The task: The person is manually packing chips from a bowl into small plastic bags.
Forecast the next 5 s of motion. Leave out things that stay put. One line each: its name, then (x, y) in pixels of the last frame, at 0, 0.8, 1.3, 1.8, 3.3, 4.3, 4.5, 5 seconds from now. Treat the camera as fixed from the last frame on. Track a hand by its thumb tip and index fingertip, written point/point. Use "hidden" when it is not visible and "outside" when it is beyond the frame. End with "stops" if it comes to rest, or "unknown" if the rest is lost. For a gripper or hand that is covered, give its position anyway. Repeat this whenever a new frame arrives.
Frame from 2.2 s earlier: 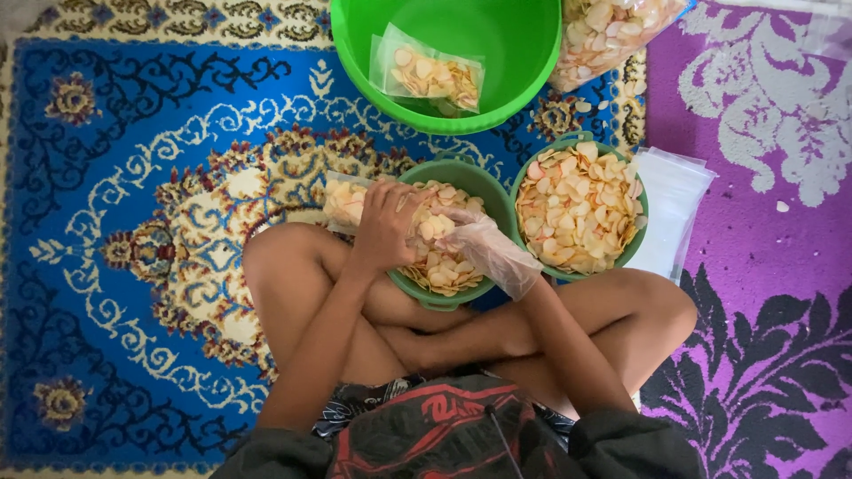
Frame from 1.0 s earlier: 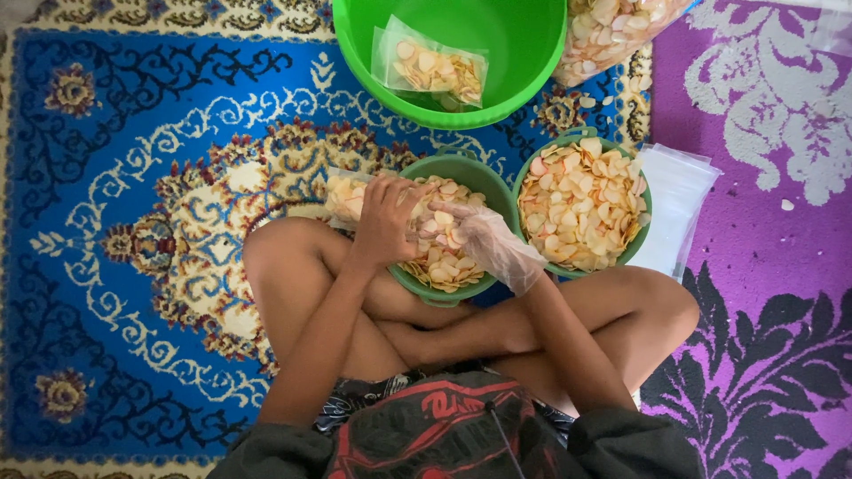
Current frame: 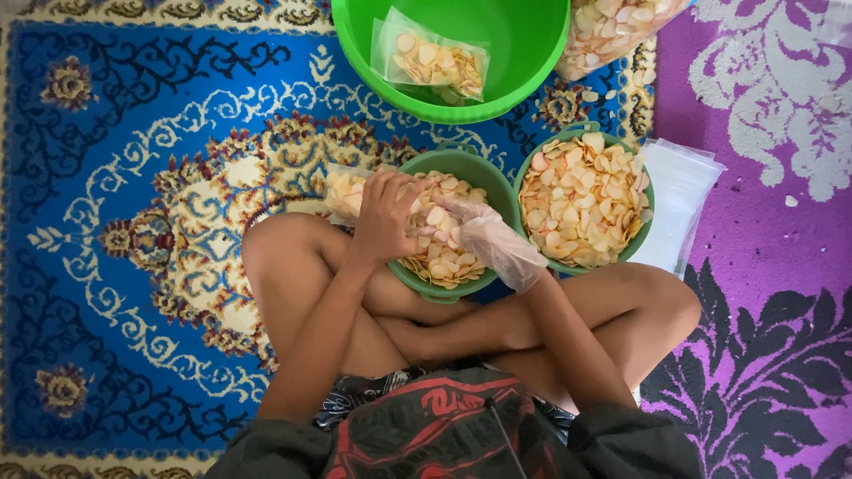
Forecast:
small clear plastic bag of chips: (367, 196) (365, 196) (366, 196) (381, 196) (365, 198) (393, 207) (362, 199) (364, 205)
left hand: (413, 234)/(435, 181) (414, 227)/(435, 182) (433, 225)/(433, 181) (394, 207)/(374, 154) (420, 225)/(444, 176) (403, 218)/(397, 161) (420, 219)/(434, 170) (419, 222)/(442, 179)
right hand: (466, 247)/(445, 203) (437, 225)/(434, 203) (431, 226)/(430, 197) (446, 222)/(436, 184) (435, 227)/(431, 199) (444, 233)/(442, 225) (444, 220)/(447, 201) (436, 224)/(440, 207)

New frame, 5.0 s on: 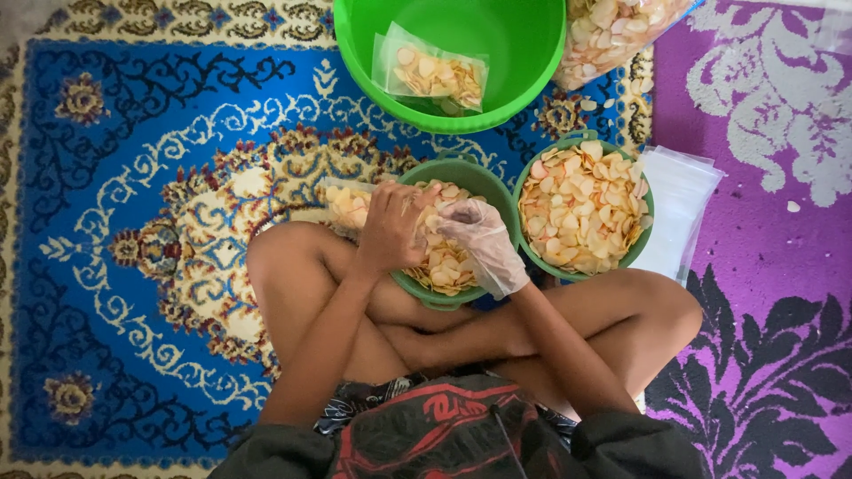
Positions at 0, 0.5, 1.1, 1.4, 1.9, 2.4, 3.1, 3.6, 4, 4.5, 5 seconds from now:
left hand: (419, 225)/(442, 182) (413, 226)/(421, 172) (412, 224)/(419, 172) (412, 223)/(418, 171) (414, 231)/(432, 177) (415, 230)/(437, 178) (416, 230)/(438, 177) (415, 228)/(440, 179) (413, 227)/(429, 172) stops
right hand: (437, 227)/(441, 211) (426, 250)/(440, 223) (443, 240)/(441, 232) (448, 221)/(448, 208) (440, 229)/(439, 212) (432, 229)/(432, 207) (444, 229)/(434, 194) (433, 227)/(434, 215) (439, 222)/(445, 205) (434, 245)/(439, 235) (440, 238)/(434, 234)

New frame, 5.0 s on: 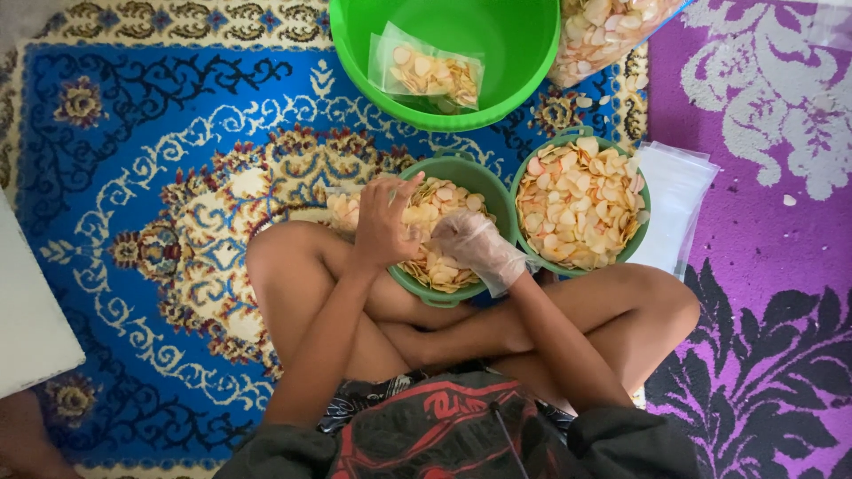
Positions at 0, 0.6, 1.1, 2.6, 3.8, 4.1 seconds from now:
right hand: (439, 238)/(433, 235) (446, 219)/(443, 190) (452, 212)/(446, 191) (415, 260)/(413, 245) (443, 229)/(439, 211) (449, 220)/(442, 201)

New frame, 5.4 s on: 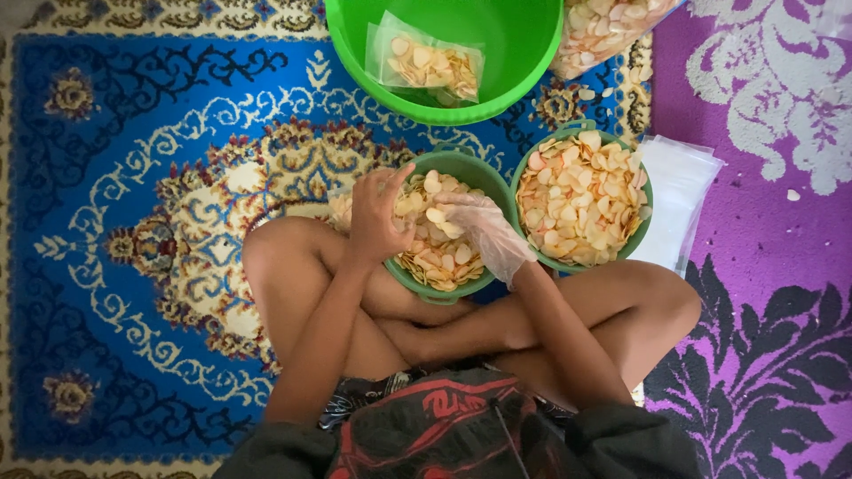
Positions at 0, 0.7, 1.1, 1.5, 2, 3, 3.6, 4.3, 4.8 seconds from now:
left hand: (411, 218)/(414, 165) (410, 222)/(417, 171) (410, 223)/(419, 172) (410, 224)/(418, 171) (407, 227)/(432, 174) stops
right hand: (450, 223)/(440, 200) (460, 208)/(460, 162) (442, 197)/(447, 189) (447, 214)/(447, 190) (431, 228)/(435, 202) (446, 231)/(432, 191) (435, 230)/(429, 187) (415, 225)/(426, 186) (448, 227)/(433, 179)

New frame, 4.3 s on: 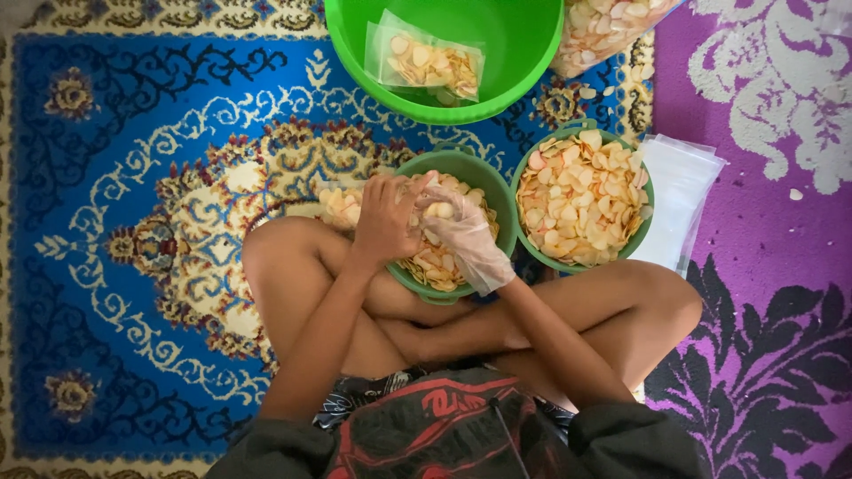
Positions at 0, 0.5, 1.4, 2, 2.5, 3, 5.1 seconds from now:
small clear plastic bag of chips: (362, 206) (362, 207) (362, 207) (361, 208) (360, 208) (386, 208) (473, 207)
left hand: (409, 227)/(434, 174) (412, 230)/(434, 174) (413, 231)/(436, 175) (416, 220)/(436, 175) (413, 215)/(434, 176) (405, 218)/(390, 164) unknown
right hand: (417, 225)/(427, 186) (449, 228)/(434, 179) (447, 218)/(422, 198) (433, 221)/(423, 192) (425, 228)/(424, 188) (447, 207)/(439, 187) (478, 283)/(472, 233)

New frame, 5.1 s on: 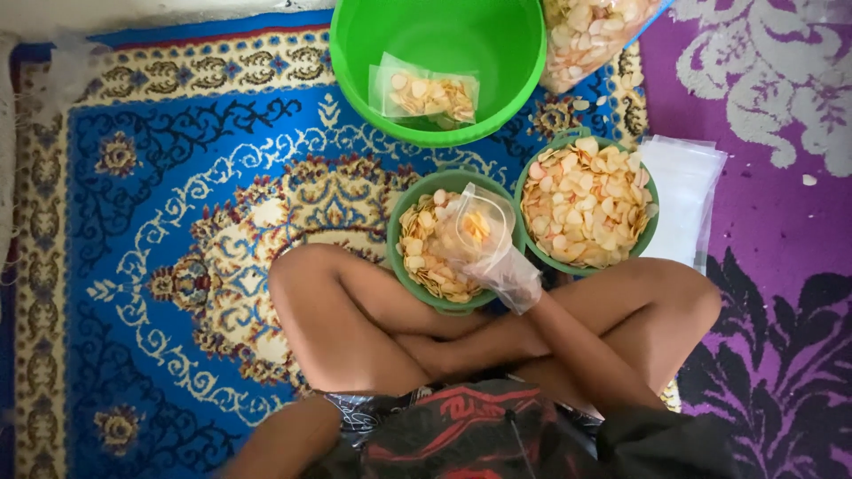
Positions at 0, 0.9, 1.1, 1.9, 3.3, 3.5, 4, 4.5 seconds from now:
small clear plastic bag of chips: (474, 229) (424, 257) (412, 257) (347, 229) (374, 223) stops
right hand: (485, 302)/(476, 254) (426, 283)/(423, 217) (423, 281)/(425, 216) (442, 268)/(450, 250) (442, 233)/(438, 212) (443, 236)/(433, 215) (448, 239)/(436, 214) (442, 231)/(442, 205)

